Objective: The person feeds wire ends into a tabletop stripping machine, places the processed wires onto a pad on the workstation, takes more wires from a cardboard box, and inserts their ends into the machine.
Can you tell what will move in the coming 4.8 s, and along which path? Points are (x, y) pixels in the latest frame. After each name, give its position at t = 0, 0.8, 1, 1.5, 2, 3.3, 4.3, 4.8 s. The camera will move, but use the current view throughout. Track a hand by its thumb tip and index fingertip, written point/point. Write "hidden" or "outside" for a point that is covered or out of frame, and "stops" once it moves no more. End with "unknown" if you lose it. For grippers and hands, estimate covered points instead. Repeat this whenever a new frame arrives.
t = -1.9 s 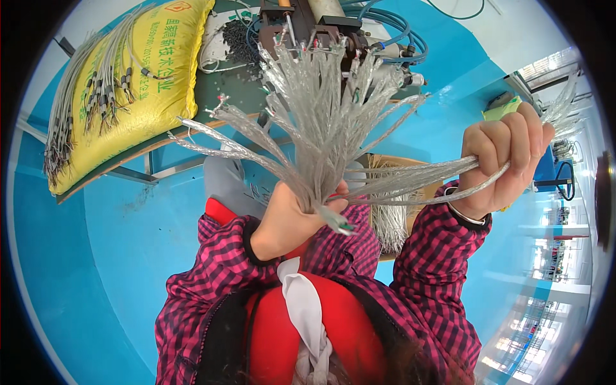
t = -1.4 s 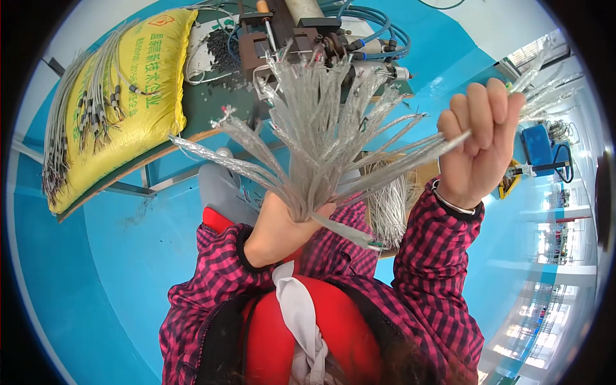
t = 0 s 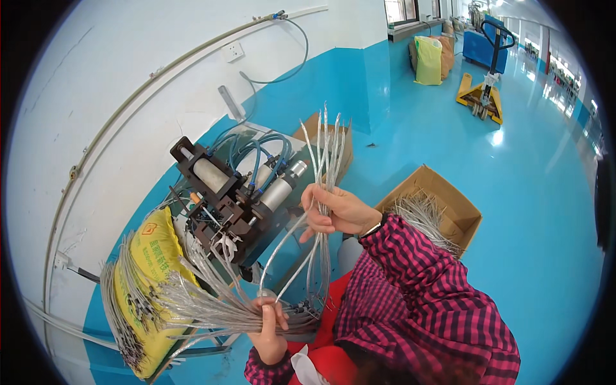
large bundle of silver wires: (241, 316) (234, 323) (228, 327) (214, 338) (213, 342) (207, 340) (241, 308) (243, 313)
small bunch of silver wires: (323, 212) (323, 217) (321, 223) (305, 238) (301, 242) (304, 229) (297, 237) (296, 249)
pair of silver wires: (281, 262) (273, 263) (268, 264) (252, 291) (241, 288) (235, 285) (272, 278) (274, 287)
left hand: (267, 306)/(271, 301) (259, 310)/(258, 307) (252, 312)/(253, 310) (236, 324)/(239, 325) (233, 324)/(237, 325) (222, 323)/(225, 325) (260, 292)/(260, 286) (261, 298)/(260, 290)
right hand: (318, 184)/(309, 207) (315, 193)/(298, 217) (310, 206)/(295, 227) (295, 230)/(276, 248) (287, 240)/(289, 253) (296, 227)/(297, 233) (305, 242)/(296, 227) (299, 249)/(292, 235)

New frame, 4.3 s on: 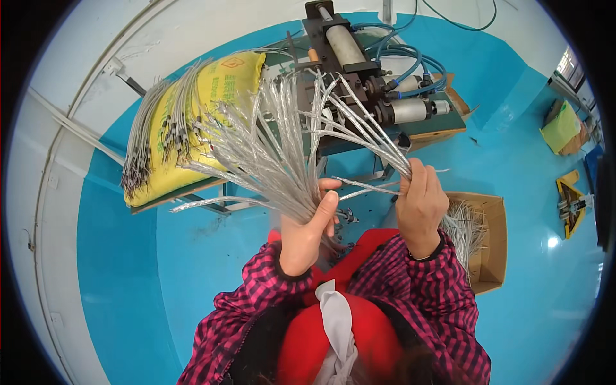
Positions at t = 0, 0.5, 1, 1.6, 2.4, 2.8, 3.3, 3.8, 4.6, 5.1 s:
large bundle of silver wires: (296, 195) (293, 202) (294, 204) (292, 204) (283, 208) (295, 191) (303, 192) (306, 198) (357, 194) (385, 196)
small bunch of silver wires: (404, 168) (396, 179) (396, 179) (393, 184) (425, 189) (491, 234) (462, 228) hidden hidden hidden
pair of silver wires: (354, 189) (348, 198) (353, 200) (352, 205) (349, 213) (358, 202) (364, 207) (365, 209) (400, 249) (404, 255)
left hand: (331, 194)/(334, 187) (327, 201)/(330, 190) (328, 203)/(329, 193) (325, 203)/(327, 196) (315, 205)/(318, 204) (313, 192)/(316, 191) (321, 194)/(322, 193) (325, 198)/(328, 199) (374, 209)/(368, 210) (391, 212)/(381, 210)
right hand: (405, 178)/(413, 159) (396, 181)/(404, 163) (398, 179)/(404, 164) (398, 186)/(401, 171) (421, 193)/(429, 192) (500, 211)/(495, 226) (467, 221)/(476, 227) (370, 232)/(362, 222) (421, 265)/(423, 269) (434, 261)/(438, 262)

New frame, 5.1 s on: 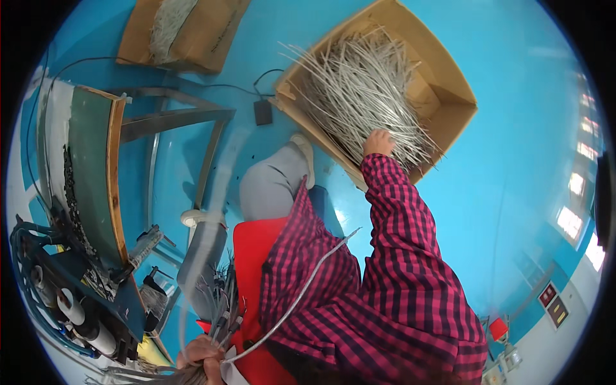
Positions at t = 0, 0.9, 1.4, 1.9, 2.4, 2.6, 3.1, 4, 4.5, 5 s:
large bundle of silver wires: (188, 373) outside (200, 362) (175, 373) (175, 366) (192, 375) (195, 372) (176, 351) stops
pair of silver wires: (274, 327) (269, 332) (268, 283) (203, 302) (122, 361) (104, 366) (83, 341) (96, 331) (96, 331) hidden
left hand: (207, 358)/(203, 352) (206, 359)/(206, 360) (219, 355)/(218, 352) (187, 371)/(184, 362) (175, 365)/(177, 363) (188, 374)/(190, 374) (190, 375)/(195, 378) (176, 369)/(179, 367) (177, 363)/(170, 353) (166, 372)/(170, 362)
right hand: (369, 136)/(375, 132) (377, 166)/(382, 161) (262, 360)/(230, 329) outside unknown

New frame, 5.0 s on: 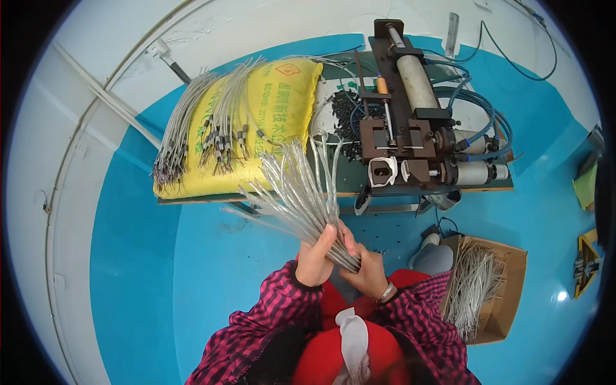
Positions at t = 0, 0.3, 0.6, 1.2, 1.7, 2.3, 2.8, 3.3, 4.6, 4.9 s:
large bundle of silver wires: (322, 231) (324, 227) (332, 235) (330, 237) (328, 228) (329, 224) (332, 226) (337, 226) (326, 243) (325, 244)
single silver wire: hidden hidden (360, 205) (403, 228) (392, 239) (376, 259) (372, 265) (371, 259) (398, 223) (395, 214)
left hand: (330, 226)/(343, 230) (339, 224)/(350, 243) (352, 233)/(357, 245) (348, 234)/(360, 241) (350, 226)/(354, 224) (357, 226)/(358, 221) (357, 225)/(358, 222) (360, 227)/(360, 224) (345, 238)/(349, 255) (346, 243)/(350, 253)
right hand: (342, 269)/(352, 253) (342, 270)/(350, 251) (376, 246)/(378, 229) (403, 234)/(395, 238) (395, 246)/(391, 246) (375, 269)/(377, 267) (372, 276)/(368, 280) (372, 267)/(363, 269) (397, 230)/(390, 234) (395, 220)/(387, 226)

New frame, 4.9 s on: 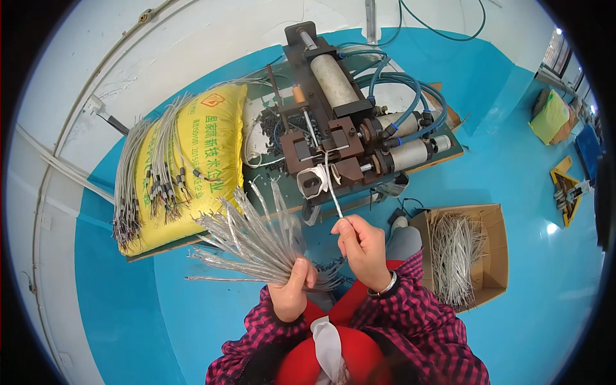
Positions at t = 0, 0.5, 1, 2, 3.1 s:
single silver wire: (342, 218) (349, 206) (351, 205) (371, 218) (354, 210)
single silver wire: hidden hidden hidden (302, 226) (335, 209)
right hand: (342, 224)/(337, 232) (356, 211)/(349, 209) (355, 209)/(352, 207) (362, 233)/(354, 230) (338, 209)/(334, 217)

